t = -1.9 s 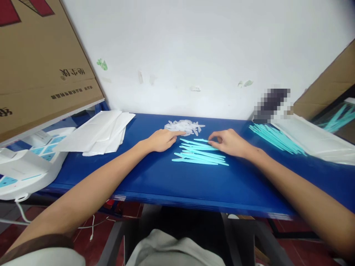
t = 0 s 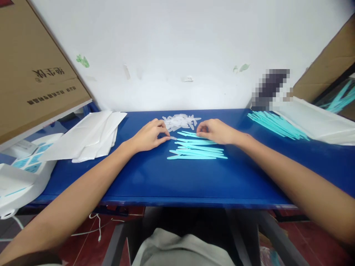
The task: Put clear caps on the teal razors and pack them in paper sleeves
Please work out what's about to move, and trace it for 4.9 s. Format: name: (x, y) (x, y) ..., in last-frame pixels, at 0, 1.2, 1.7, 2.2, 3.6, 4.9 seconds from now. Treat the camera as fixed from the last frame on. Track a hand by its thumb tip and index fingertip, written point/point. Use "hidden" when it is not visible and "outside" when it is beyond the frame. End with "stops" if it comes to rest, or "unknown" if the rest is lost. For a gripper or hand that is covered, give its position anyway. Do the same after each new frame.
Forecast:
teal razors: (192, 134) (194, 123) (193, 123) (195, 126) (190, 133) (187, 136)
left hand: (170, 138)/(170, 138) (157, 138)/(159, 138) (157, 128)/(166, 128) (171, 136)/(168, 139) stops
right hand: (197, 134)/(198, 136) (200, 128)/(201, 128) (199, 127)/(197, 125) (199, 129)/(197, 128) (196, 134)/(192, 133) (192, 135)/(188, 137)

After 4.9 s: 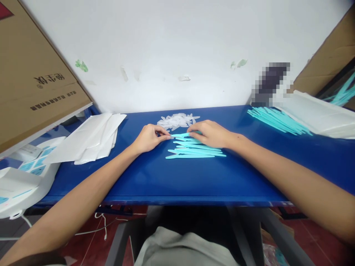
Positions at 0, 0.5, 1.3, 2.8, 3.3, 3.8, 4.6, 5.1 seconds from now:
teal razors: (185, 135) (184, 135) (182, 135) (208, 130) hidden hidden hidden hidden
teal razors: hidden hidden hidden (193, 140) (191, 140) (195, 136) (191, 120) (191, 117)
left hand: (172, 137)/(170, 138) (171, 138)/(170, 138) (173, 137)/(171, 137) (160, 130)/(162, 133) (161, 134)/(164, 133) (167, 135)/(168, 135) (155, 132)/(160, 132) (154, 130)/(155, 131)
right hand: (190, 134)/(187, 136) (190, 134)/(186, 136) (188, 134)/(181, 134) (200, 130)/(201, 127) (196, 141)/(193, 141) (202, 140)/(206, 140) (199, 123)/(197, 123) (198, 121)/(193, 118)

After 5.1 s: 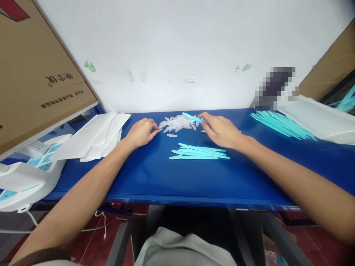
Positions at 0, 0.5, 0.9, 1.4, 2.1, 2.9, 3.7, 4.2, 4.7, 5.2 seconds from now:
teal razors: (195, 118) (203, 114) (198, 117) (195, 120) (191, 130) (188, 138) (186, 132) (189, 131) (216, 126) (214, 127)
clear plastic cap: (172, 135) (172, 135) (172, 135) (171, 139) (170, 139) (174, 138) (177, 131) (181, 130) (206, 124) hidden
left hand: (158, 131)/(159, 132) (161, 141)/(165, 141) (171, 139)/(175, 134) (171, 139)/(170, 141) (173, 140)/(168, 139) (176, 140)/(173, 138) (181, 133)/(181, 129) (177, 132)/(176, 134) (167, 131)/(169, 131) (164, 129)/(164, 134)
right hand: (203, 123)/(197, 120) (196, 129)/(200, 117) (199, 121)/(200, 124) (198, 124)/(198, 126) (195, 132)/(195, 135) (193, 137)/(191, 138) (190, 133)/(184, 134) (194, 133)/(193, 135) (219, 129)/(219, 129) (219, 129)/(216, 126)

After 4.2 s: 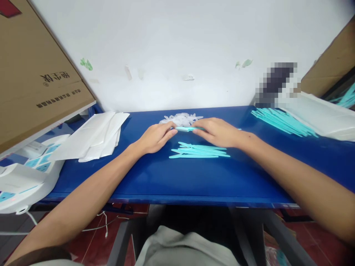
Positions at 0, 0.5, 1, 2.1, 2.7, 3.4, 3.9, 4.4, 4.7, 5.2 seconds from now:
teal razors: (189, 129) (215, 124) (214, 125) hidden hidden hidden hidden hidden hidden hidden
teal razors: hidden hidden (196, 146) (195, 141) (197, 140) (197, 134) (193, 125) (194, 119) (199, 115) (195, 118)
clear plastic cap: (180, 129) (206, 122) hidden hidden hidden hidden hidden hidden hidden hidden
left hand: (176, 131)/(175, 132) (166, 130)/(169, 130) (163, 127)/(163, 133) (164, 131)/(168, 131) (165, 129)/(168, 127) (171, 133)/(176, 128) (174, 132)/(182, 129) (174, 137)/(181, 134) (172, 136)/(176, 136) (165, 135)/(175, 134)
right hand: (193, 131)/(192, 133) (219, 127)/(219, 127) (219, 127)/(216, 124) (204, 144)/(206, 145) (203, 144)/(203, 142) (204, 137)/(205, 139) (201, 129)/(200, 128) (203, 121)/(199, 120) (199, 125)/(202, 122) (196, 125)/(197, 127)

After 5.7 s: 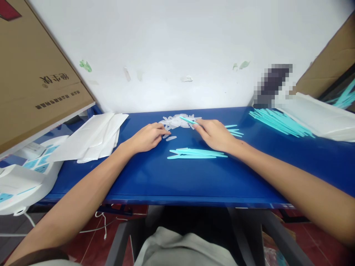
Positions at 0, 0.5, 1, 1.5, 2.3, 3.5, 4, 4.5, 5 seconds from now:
teal razors: (191, 122) (192, 121) (192, 121) (191, 123) (190, 125) (190, 136) (189, 137) (187, 140) (185, 140)
clear plastic cap: (171, 138) (171, 138) (172, 138) (170, 132) (168, 133) (174, 139) (176, 140) (177, 140) (179, 140)
left hand: (161, 135)/(171, 135) (165, 134)/(165, 135) (171, 139)/(174, 138) (170, 135)/(169, 133) (168, 136)/(170, 139) (174, 141)/(174, 135) (178, 141)/(178, 136) (178, 141)/(178, 136) (180, 143)/(179, 138)
right hand: (194, 125)/(196, 132) (194, 125)/(197, 133) (194, 125)/(197, 133) (193, 126)/(197, 134) (193, 128)/(197, 135) (192, 139)/(189, 137) (192, 140)/(191, 140) (193, 140)/(190, 141) (190, 141)/(187, 142)

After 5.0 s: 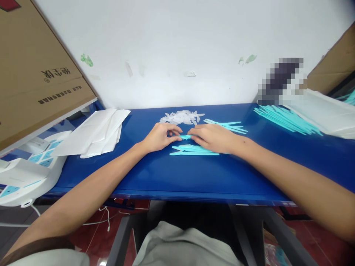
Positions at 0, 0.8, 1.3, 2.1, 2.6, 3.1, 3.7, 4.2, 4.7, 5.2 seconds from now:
teal razors: (187, 137) (192, 127) (221, 116) (218, 122) hidden hidden hidden hidden hidden hidden
teal razor: hidden hidden hidden hidden (197, 147) (193, 145) (192, 141) (191, 139) (194, 137) (198, 134)
clear plastic cap: (181, 137) (184, 125) (213, 114) hidden hidden hidden hidden hidden hidden hidden
left hand: (183, 139)/(182, 134) (180, 122)/(175, 131) (168, 121)/(160, 130) (166, 119)/(156, 129) (162, 120)/(155, 128) (161, 121)/(158, 130) (163, 123)/(165, 123) (172, 130)/(174, 125) (170, 129)/(171, 132) (172, 133)/(172, 130)
right hand: (192, 138)/(190, 138) (192, 130)/(188, 131) (222, 117)/(223, 119) (221, 121)/(219, 120) (201, 131)/(205, 133) (200, 148)/(203, 148) (199, 144)/(203, 145) (195, 140)/(199, 142) (200, 138)/(206, 142) (207, 135)/(208, 136)

